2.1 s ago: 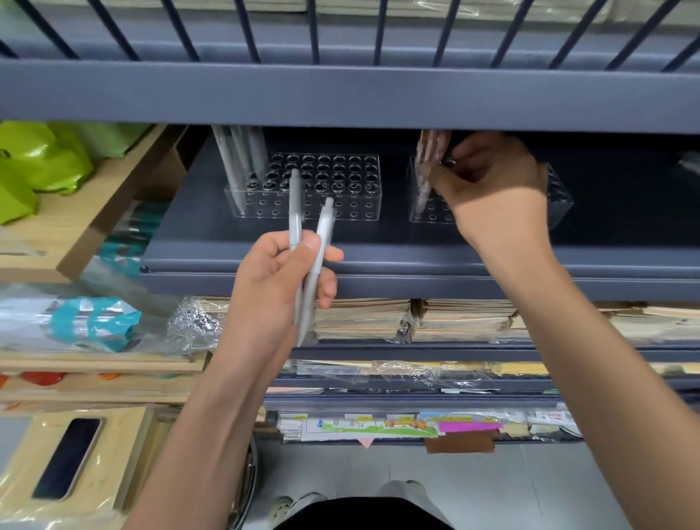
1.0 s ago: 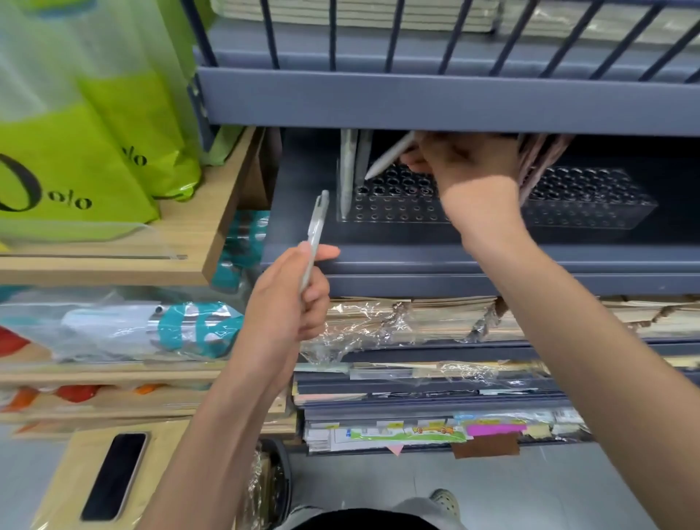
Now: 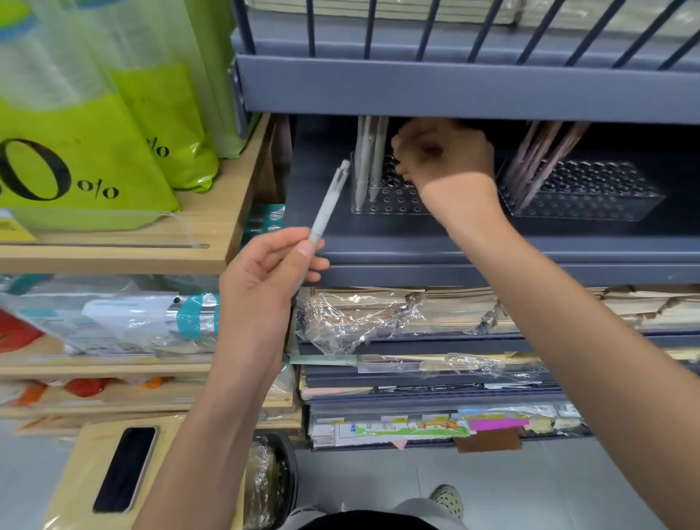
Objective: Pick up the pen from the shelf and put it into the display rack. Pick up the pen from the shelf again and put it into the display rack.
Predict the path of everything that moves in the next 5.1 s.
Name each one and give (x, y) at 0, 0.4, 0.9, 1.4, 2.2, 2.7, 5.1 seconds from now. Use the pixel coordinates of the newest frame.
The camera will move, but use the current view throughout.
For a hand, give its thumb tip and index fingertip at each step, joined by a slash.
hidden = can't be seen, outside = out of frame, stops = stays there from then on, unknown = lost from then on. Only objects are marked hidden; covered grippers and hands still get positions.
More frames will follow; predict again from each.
white pen: (322, 221) (359, 209) (397, 155) (378, 165) (377, 168) (377, 168) hidden
left hand: (306, 243)/(310, 230) (343, 238)/(339, 224) (346, 269)/(336, 239) (346, 267)/(335, 238) (339, 271)/(357, 255) (358, 514)/(368, 524) outside
right hand: (398, 141)/(393, 144) (370, 191)/(365, 196) (423, 121)/(417, 128) (377, 129)/(387, 144) (505, 222)/(492, 225) outside outside

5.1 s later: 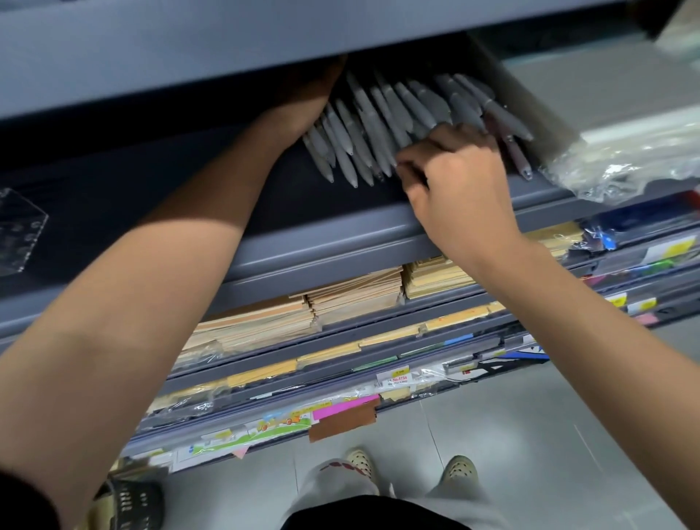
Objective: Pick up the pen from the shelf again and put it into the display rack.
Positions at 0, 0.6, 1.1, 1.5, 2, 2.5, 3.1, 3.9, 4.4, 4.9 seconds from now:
bunch of white and pink pens: (345, 131) (345, 131) (345, 131) (345, 139) (340, 145) (365, 136) (368, 134) (356, 137) (341, 144) (342, 143)
white pen: hidden hidden hidden hidden hidden (428, 116) (475, 88) (440, 122) (420, 147) (461, 120)
left hand: (343, 49)/(329, 42) (367, 62)/(352, 54) (361, 72)/(352, 78) (351, 80)/(345, 92) (370, 108)/(335, 125) (381, 132)/(365, 138) (378, 126)/(349, 139) (360, 147)/(334, 171) (343, 138)/(330, 162) (343, 135)/(347, 139)
right hand: (410, 162)/(406, 151) (400, 173)/(409, 144) (388, 172)/(406, 147) (416, 166)/(418, 152) (407, 157)/(418, 152) (440, 116)/(440, 138) (521, 65)/(533, 71) (443, 130)/(456, 144) (421, 161)/(422, 171) (447, 149)/(446, 148)

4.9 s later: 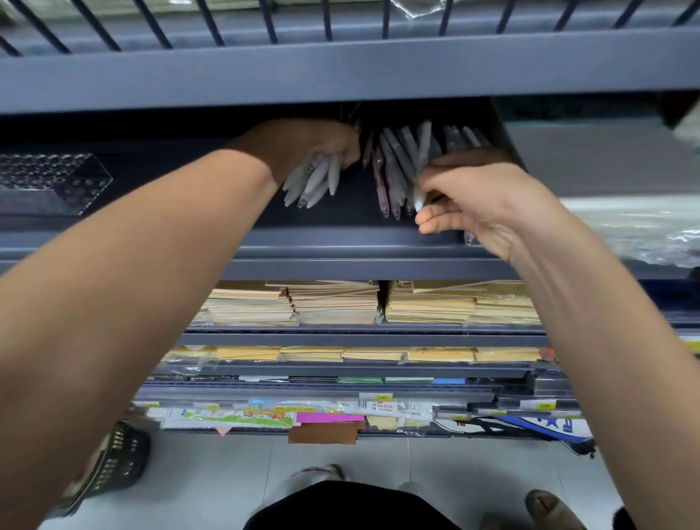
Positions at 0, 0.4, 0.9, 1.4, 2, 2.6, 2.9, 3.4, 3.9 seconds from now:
bunch of white and pink pens: (319, 166) (314, 170) (135, 263) outside outside outside outside outside outside
white pen: (422, 166) (429, 154) (308, 207) outside outside outside outside outside outside
white pen: hidden (334, 174) (190, 269) outside outside outside outside outside outside
pink patterned pen: hidden hidden (149, 210) outside outside outside outside outside outside
pink patterned pen: hidden hidden (135, 217) outside outside outside outside outside outside
left hand: (348, 161)/(346, 165) (339, 151)/(339, 153) (189, 254)/(192, 240) outside outside outside outside outside outside
right hand: (417, 189)/(415, 188) (416, 165)/(414, 173) (300, 241)/(280, 224) outside outside outside outside outside outside

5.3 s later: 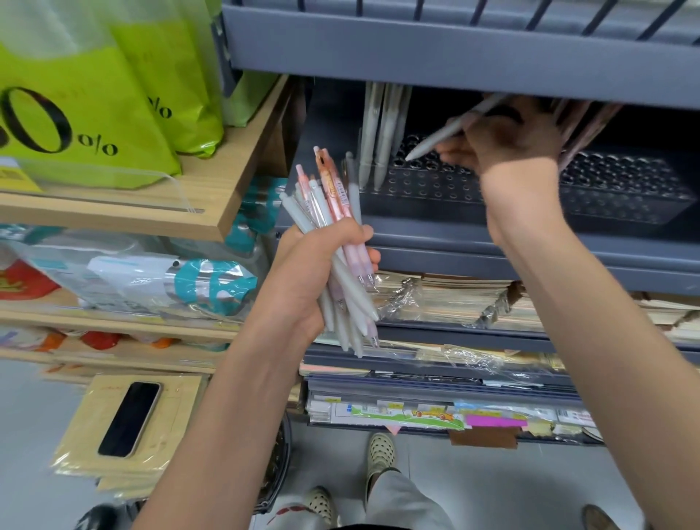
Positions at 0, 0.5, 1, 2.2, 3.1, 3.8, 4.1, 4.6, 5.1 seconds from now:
bunch of white and pink pens: (334, 251) (339, 255) (344, 247) (346, 232) (331, 229) (329, 233) (343, 237) (334, 240) (392, 243)
white pen: (457, 126) (413, 120) (401, 130) (412, 123) hidden hidden hidden hidden hidden
gray pen: (353, 202) (359, 204) (376, 199) (458, 133) (402, 131) stops
pink patterned pen: (346, 213) (352, 217) (365, 209) (368, 195) (366, 192) (366, 198) (386, 199) (463, 146) (685, 157)
pink patterned pen: (335, 213) (340, 217) (350, 209) (347, 192) (336, 189) (331, 194) (350, 196) (339, 201) (404, 202)
left hand: (368, 229)/(364, 227) (375, 235)/(368, 233) (383, 233)/(390, 230) (374, 223)/(384, 219) (360, 211)/(362, 209) (359, 213)/(362, 213) (374, 223)/(371, 210) (372, 210)/(363, 219) (427, 206)/(427, 222)
right hand: (471, 120)/(472, 116) (425, 104)/(423, 110) (406, 106)/(416, 100) (517, 111)/(486, 118) (415, 104)/(418, 105) (429, 99)/(430, 110) (380, 161)/(386, 178) (513, 115)/(492, 116) (688, 180)/outside

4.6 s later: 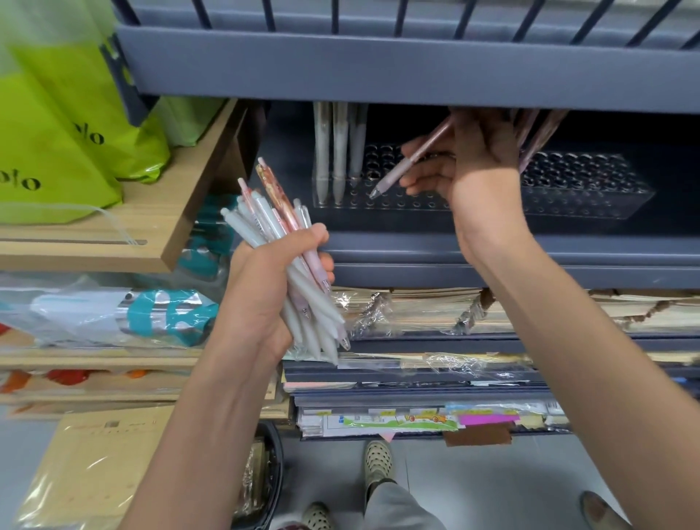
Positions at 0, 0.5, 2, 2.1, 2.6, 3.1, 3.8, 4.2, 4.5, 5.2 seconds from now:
bunch of white and pink pens: (289, 262) (350, 262) (450, 263) (460, 263) (419, 264) (345, 273) (282, 285) (256, 290) (249, 292) (262, 292)
pink patterned pen: (416, 155) (636, 156) (582, 142) (582, 142) hidden hidden hidden hidden hidden hidden
white pen: hidden hidden (477, 259) (491, 260) (495, 232) (413, 213) (379, 141) (361, 151) stops
pink patterned pen: (291, 221) (367, 218) (481, 210) (499, 210) (454, 212) (367, 219) (288, 235) (276, 236) (270, 237) (293, 232)
left hand: (325, 229)/(320, 238) (383, 221)/(385, 237) (489, 232)/(470, 226) (508, 232)/(485, 226) (459, 241)/(453, 246) (376, 246)/(377, 243) (303, 250)/(314, 251) (290, 249)/(290, 252) (281, 252)/(284, 249) (297, 249)/(297, 242)
right hand: (464, 121)/(444, 123) (641, 178)/(676, 133) (548, 164)/(545, 173) (520, 188)/(519, 193) (523, 161)/(521, 166) (465, 133)/(451, 150) (402, 116)/(394, 126) (363, 122)/(378, 135) (365, 136)/(372, 120) (366, 140)/(378, 130)

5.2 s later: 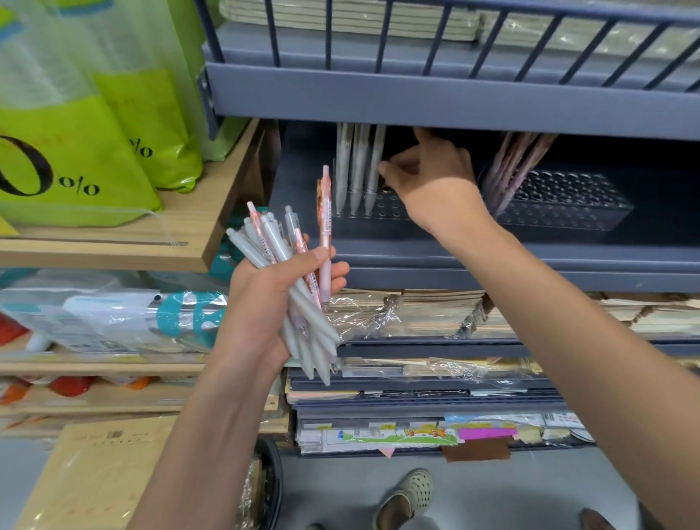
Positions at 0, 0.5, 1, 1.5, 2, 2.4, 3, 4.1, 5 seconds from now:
bunch of white and pink pens: (291, 290) (337, 290) (426, 278) (449, 276) (433, 278) (400, 280) (360, 287) (310, 298) (315, 297)
pink patterned pen: (325, 234) (391, 240) (625, 183) (567, 157) (536, 166) (533, 163) (533, 163) hidden hidden
gray pen: hidden hidden (440, 229) (459, 225) (438, 228) (413, 230) (401, 246) (389, 149) (386, 155)
left hand: (325, 250)/(321, 247) (375, 259)/(369, 253) (458, 234)/(469, 244) (469, 239)/(460, 237) (461, 235)/(440, 234) (420, 241)/(420, 238) (375, 249)/(401, 252) (326, 266)/(348, 264) (335, 258)/(345, 258)
right hand: (383, 158)/(392, 150) (387, 204)/(386, 216) (604, 176)/(610, 163) (566, 153)/(558, 165) (533, 149)/(526, 164) (601, 141)/(597, 137) (413, 201)/(404, 208) (410, 129)/(404, 147) (422, 129)/(417, 142)

